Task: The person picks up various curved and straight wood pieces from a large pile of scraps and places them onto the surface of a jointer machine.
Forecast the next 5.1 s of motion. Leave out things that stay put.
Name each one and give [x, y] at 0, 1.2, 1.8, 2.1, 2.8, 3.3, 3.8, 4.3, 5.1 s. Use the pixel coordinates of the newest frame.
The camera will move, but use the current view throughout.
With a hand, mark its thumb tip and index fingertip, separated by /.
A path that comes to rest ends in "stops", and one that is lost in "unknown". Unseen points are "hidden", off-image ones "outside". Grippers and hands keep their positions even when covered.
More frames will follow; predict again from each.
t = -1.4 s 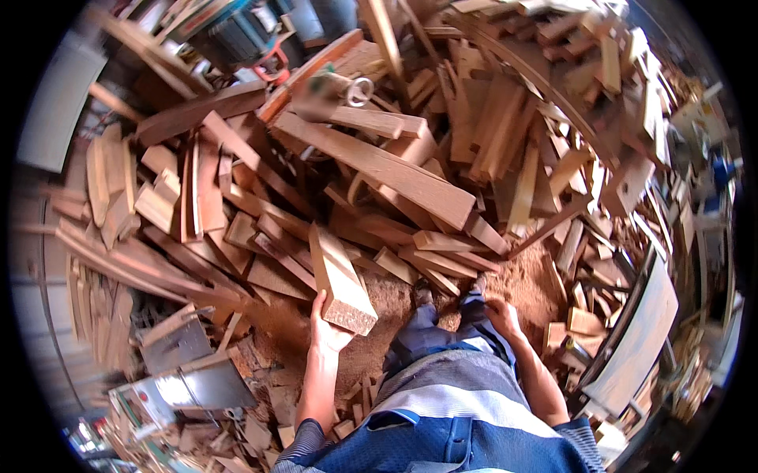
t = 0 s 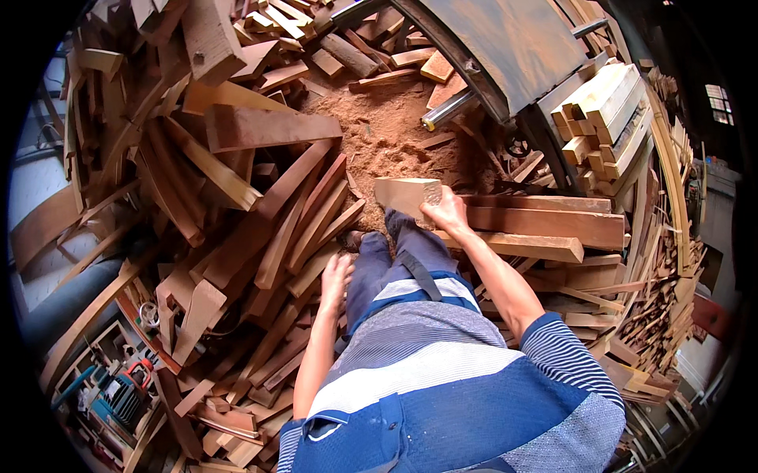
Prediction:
short thick wood block: [407, 195] [471, 182] [459, 191] [459, 190] [489, 171] [498, 177] [498, 177] hidden hidden
left hand: [348, 258]/[343, 255] [335, 311]/[331, 320] [343, 307]/[339, 317] [339, 309]/[336, 317] [339, 319]/[335, 328] [337, 317]/[334, 325] [287, 314]/[282, 313] [220, 345]/[218, 346] [233, 350]/[231, 358]
right hand: [426, 205]/[438, 194] [483, 190]/[494, 194] [468, 202]/[472, 211] [471, 195]/[476, 206] [506, 185]/[508, 183] [425, 225]/[424, 221] [417, 202]/[418, 196] [330, 204]/[326, 195] [275, 203]/[272, 196]

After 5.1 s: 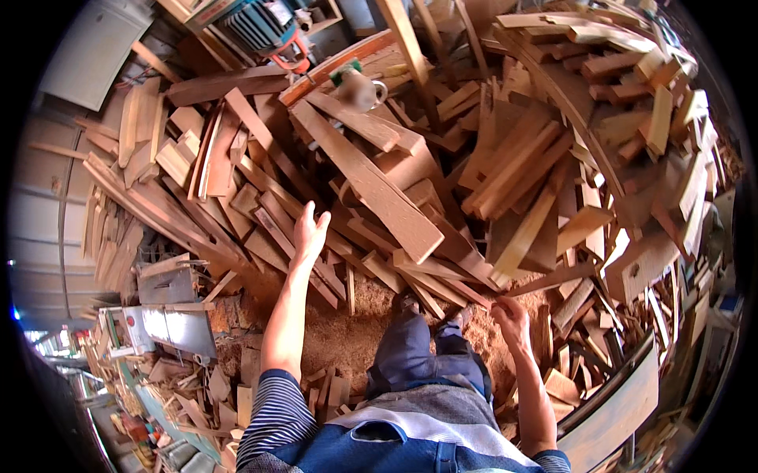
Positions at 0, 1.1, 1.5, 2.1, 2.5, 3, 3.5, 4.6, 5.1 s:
reddish-brown tapered plank: hidden [438, 230] [438, 230] [438, 230] [438, 230] [438, 230] [451, 234] [481, 345] [485, 355]
left hand: [324, 212]/[310, 201] [343, 109]/[331, 105] [339, 108]/[328, 105] [339, 109]/[326, 105] [340, 109]/[328, 105] [340, 107]/[331, 101] [331, 253]/[318, 246] [476, 351]/[477, 360] [480, 393]/[472, 378]
right hand: [496, 308]/[498, 298] [469, 122]/[470, 120] [461, 109]/[464, 111] [462, 129]/[465, 131] [425, 141]/[426, 143] [460, 177]/[461, 171] [424, 231]/[432, 205] [472, 372]/[485, 361] [477, 364]/[477, 366]

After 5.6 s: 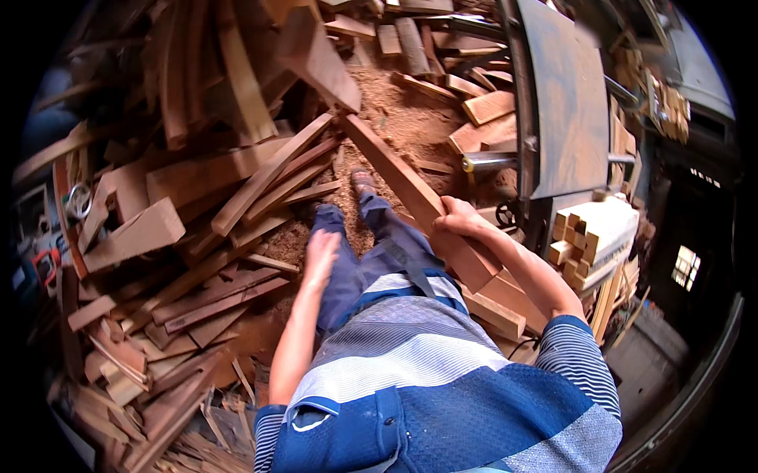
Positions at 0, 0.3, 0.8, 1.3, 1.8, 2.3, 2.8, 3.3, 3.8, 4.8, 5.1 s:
reddish-brown tapered plank: [417, 199] [432, 209] [452, 239] [461, 243] [452, 227] [422, 255] [356, 313] [214, 420] stops
long wide curved plank: [136, 234] [136, 234] [136, 234] [136, 234] [136, 234] [136, 234] [124, 247] [118, 243] [156, 279] [208, 300] [213, 306]
left hand: [338, 234]/[333, 231] [288, 264]/[289, 268] [296, 272]/[291, 269] [304, 282]/[302, 285] [276, 284]/[267, 287] [282, 309]/[271, 309] [291, 326]/[293, 330] [259, 318]/[256, 315] [176, 292]/[181, 279] [180, 312]/[191, 288] [189, 322]/[197, 296]
right hand: [436, 223]/[441, 207] [456, 241]/[460, 220] [460, 254]/[467, 247] [487, 266]/[491, 255] [503, 256]/[502, 251] [374, 241]/[367, 223] [171, 237]/[141, 204] [167, 236]/[147, 201] [245, 315]/[237, 266] [346, 228]/[342, 226] [342, 237]/[340, 244]

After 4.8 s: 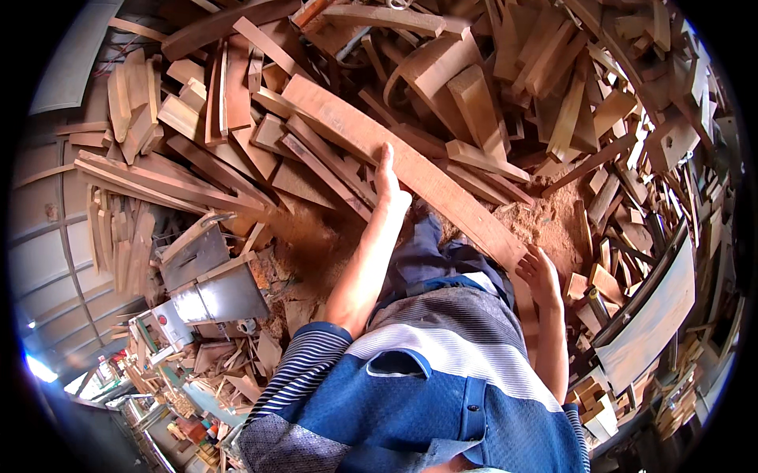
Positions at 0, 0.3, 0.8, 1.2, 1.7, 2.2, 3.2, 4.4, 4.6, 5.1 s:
long wide curved plank: [409, 169] [406, 176] [418, 159] [505, 125] [574, 120] [571, 102] [572, 113] stops
pair of narrow wood lengths: [391, 19] [391, 19] [391, 19] [391, 19] [391, 19] [393, 23] [353, 133] [306, 238] [273, 247] [251, 256]
left hand: [384, 144]/[391, 145] [369, 158]/[379, 155] [392, 138]/[406, 138] [499, 97]/[508, 109] [408, 66]/[395, 73] [403, 21]/[408, 28] [369, 186]/[393, 160] [331, 242]/[328, 216] [298, 253]/[293, 233] [272, 259]/[270, 243]
right hand: [539, 250]/[528, 246] [525, 251]/[518, 253] [514, 256]/[520, 249] [526, 235]/[519, 251] [570, 171]/[560, 188] [561, 181]/[568, 178] [434, 218]/[411, 199] [375, 301]/[374, 248] [340, 304]/[339, 258] [311, 305]/[310, 266]

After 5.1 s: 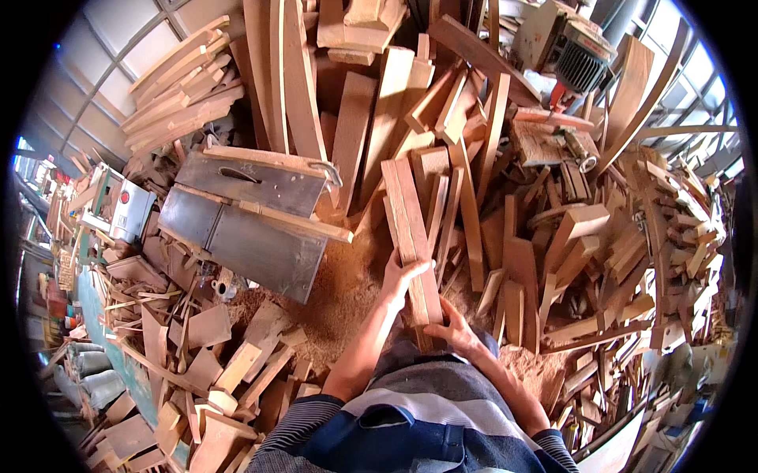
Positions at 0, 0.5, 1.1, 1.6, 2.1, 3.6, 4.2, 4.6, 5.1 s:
pair of narrow wood lengths: [411, 242] [412, 229] [371, 124] [319, 0] hidden hidden hidden hidden hidden
slim pale wood stick: hidden hidden hidden hidden hidden [527, 177] [500, 185] [473, 196] [436, 188]
left hand: [425, 261]/[416, 246] [432, 234]/[402, 228] [404, 186]/[385, 174] [317, 6]/[294, 11] [428, 169]/[425, 152] [529, 194]/[522, 188] [500, 179]/[498, 170] [452, 161]/[462, 167] [393, 142]/[427, 149]
right hand: [426, 328]/[434, 293] [445, 307]/[466, 277] [420, 217]/[429, 198] [466, 276]/[470, 273] [462, 363]/[463, 366] [466, 408]/[463, 410] [500, 358]/[501, 356] [518, 260]/[527, 260] [496, 265]/[492, 264]

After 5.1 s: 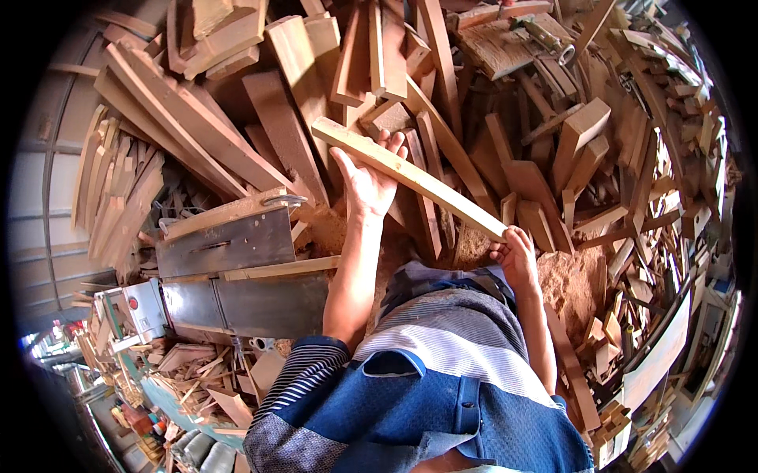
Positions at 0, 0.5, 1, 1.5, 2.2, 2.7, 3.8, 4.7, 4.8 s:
slim pale wood stick: [410, 176] [394, 189] [378, 236] [370, 308] [288, 345] [273, 353] [276, 339] [282, 342] [283, 342]
left hand: [332, 150]/[377, 136] [339, 170]/[375, 161] [339, 220]/[357, 219] [318, 310]/[339, 294] [244, 360]/[254, 340] [243, 369]/[243, 358] [260, 349]/[250, 337] [274, 355]/[252, 341] [274, 356]/[252, 341]
right hand: [512, 230]/[507, 228] [483, 267]/[496, 239] [480, 288]/[482, 262] [473, 325]/[472, 302] [366, 330]/[365, 316] [340, 327]/[337, 314] [352, 324]/[345, 303] [368, 322]/[363, 310] [370, 324]/[364, 311]

